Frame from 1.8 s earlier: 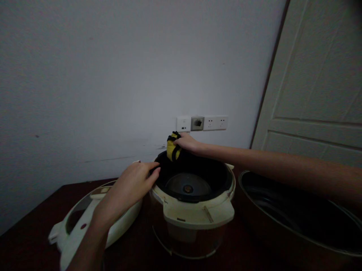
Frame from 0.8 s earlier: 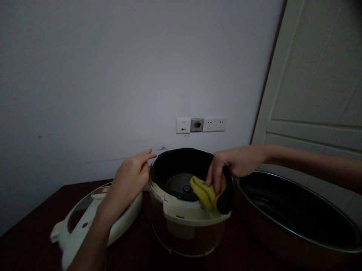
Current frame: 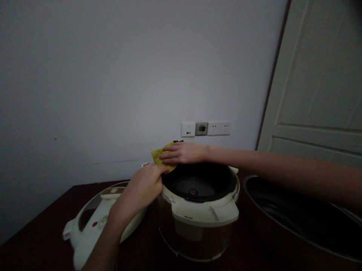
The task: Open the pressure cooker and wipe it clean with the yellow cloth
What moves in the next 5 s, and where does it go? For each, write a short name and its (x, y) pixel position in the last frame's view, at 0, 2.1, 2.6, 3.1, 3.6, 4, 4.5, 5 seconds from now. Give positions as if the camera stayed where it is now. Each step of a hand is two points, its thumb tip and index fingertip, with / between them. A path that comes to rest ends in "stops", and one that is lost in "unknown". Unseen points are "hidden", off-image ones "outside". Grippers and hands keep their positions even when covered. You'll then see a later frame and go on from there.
yellow and black cloth: (164, 157) hidden (230, 167) (233, 172) (194, 210) (193, 213) (195, 214) (195, 216)
left hand: (158, 176)/(171, 172) (139, 168)/(153, 159) (142, 166)/(153, 158) (156, 180)/(166, 174) (164, 185)/(178, 182) (171, 195)/(183, 189) stops

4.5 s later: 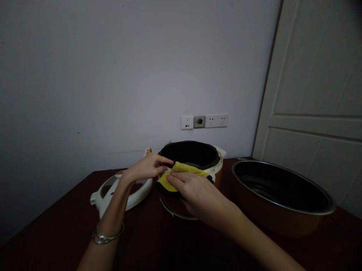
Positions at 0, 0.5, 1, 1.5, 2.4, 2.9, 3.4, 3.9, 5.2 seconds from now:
yellow and black cloth: (181, 176) (181, 177) (208, 162) (173, 175) (177, 180) (180, 182) (176, 180) (192, 181) (212, 178)
left hand: (166, 168)/(175, 164) (166, 169)/(176, 163) (166, 170)/(176, 163) (159, 166)/(174, 163) stops
right hand: (182, 191)/(166, 181) (189, 192)/(172, 183) (220, 172)/(197, 159) (174, 189)/(161, 178) (173, 204)/(165, 182) (179, 217)/(168, 180) (179, 202)/(164, 180) (206, 192)/(185, 180) (214, 196)/(201, 178)

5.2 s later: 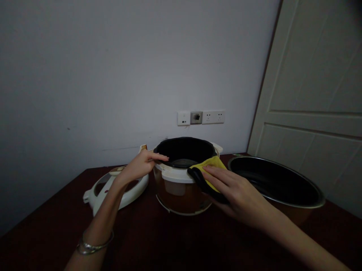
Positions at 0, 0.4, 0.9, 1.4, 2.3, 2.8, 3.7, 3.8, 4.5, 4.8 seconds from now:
yellow and black cloth: (208, 175) (194, 176) (209, 173) (193, 174) (201, 170) (177, 174) (205, 141) (193, 134) (148, 148) (148, 150)
left hand: (152, 165)/(169, 160) (152, 165)/(170, 160) (153, 165)/(170, 160) (152, 165)/(170, 160) (153, 165)/(170, 160) (152, 165)/(169, 160) (134, 146)/(139, 141) (136, 145)/(140, 143) (142, 161)/(148, 149) (142, 160)/(148, 148)
right hand: (211, 194)/(198, 175) (194, 195)/(183, 177) (211, 187)/(201, 174) (194, 188)/(184, 179) (202, 178)/(194, 171) (172, 188)/(168, 181) (206, 146)/(201, 145) (193, 136)/(189, 136) (152, 153)/(144, 151) (151, 157)/(143, 157)

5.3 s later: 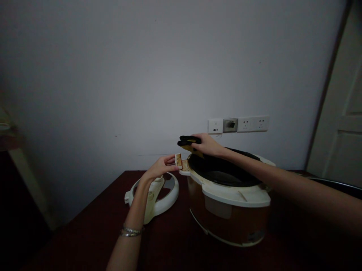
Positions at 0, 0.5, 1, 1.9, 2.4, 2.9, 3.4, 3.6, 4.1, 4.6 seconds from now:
yellow and black cloth: (190, 145) (183, 158) (191, 150) (186, 161) (185, 154) (187, 164) (192, 153) (186, 142) (187, 162) (191, 158)
right hand: (192, 147)/(185, 145) (187, 164)/(178, 164) (192, 150)/(183, 149) (188, 164)/(183, 164) (190, 157)/(186, 159) (192, 166)/(186, 169) (195, 151)/(188, 154) (191, 145)/(185, 146) (191, 165)/(187, 167) (197, 157)/(188, 161)

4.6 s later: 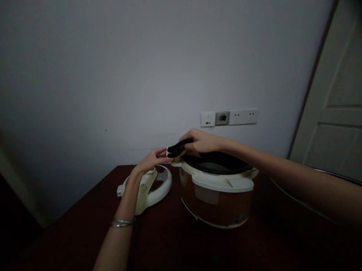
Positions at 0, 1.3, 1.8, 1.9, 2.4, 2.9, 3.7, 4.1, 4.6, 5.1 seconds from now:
yellow and black cloth: (181, 149) hidden (220, 170) (220, 171) (204, 134) (177, 151) (177, 152) (178, 151) (180, 150) (192, 158)

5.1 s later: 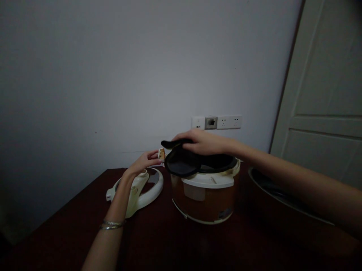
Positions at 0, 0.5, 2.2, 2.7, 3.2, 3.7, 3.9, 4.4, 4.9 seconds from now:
yellow and black cloth: (182, 158) (176, 165) (237, 146) (236, 146) (239, 148) (240, 156) (241, 158) (247, 162) (238, 151)
left hand: (163, 162)/(166, 152) (163, 162)/(166, 151) (162, 166)/(165, 160) (162, 166)/(162, 166) (159, 166)/(158, 161) (158, 162)/(156, 158) (157, 162)/(156, 159) (156, 163)/(157, 159) (146, 148)/(152, 143)
right hand: (184, 146)/(171, 148) (184, 182)/(172, 175) (241, 147)/(239, 142) (235, 144)/(235, 142) (238, 147)/(236, 145) (237, 150)/(234, 148) (238, 151)/(233, 149) (241, 156)/(238, 157) (243, 152)/(234, 151)

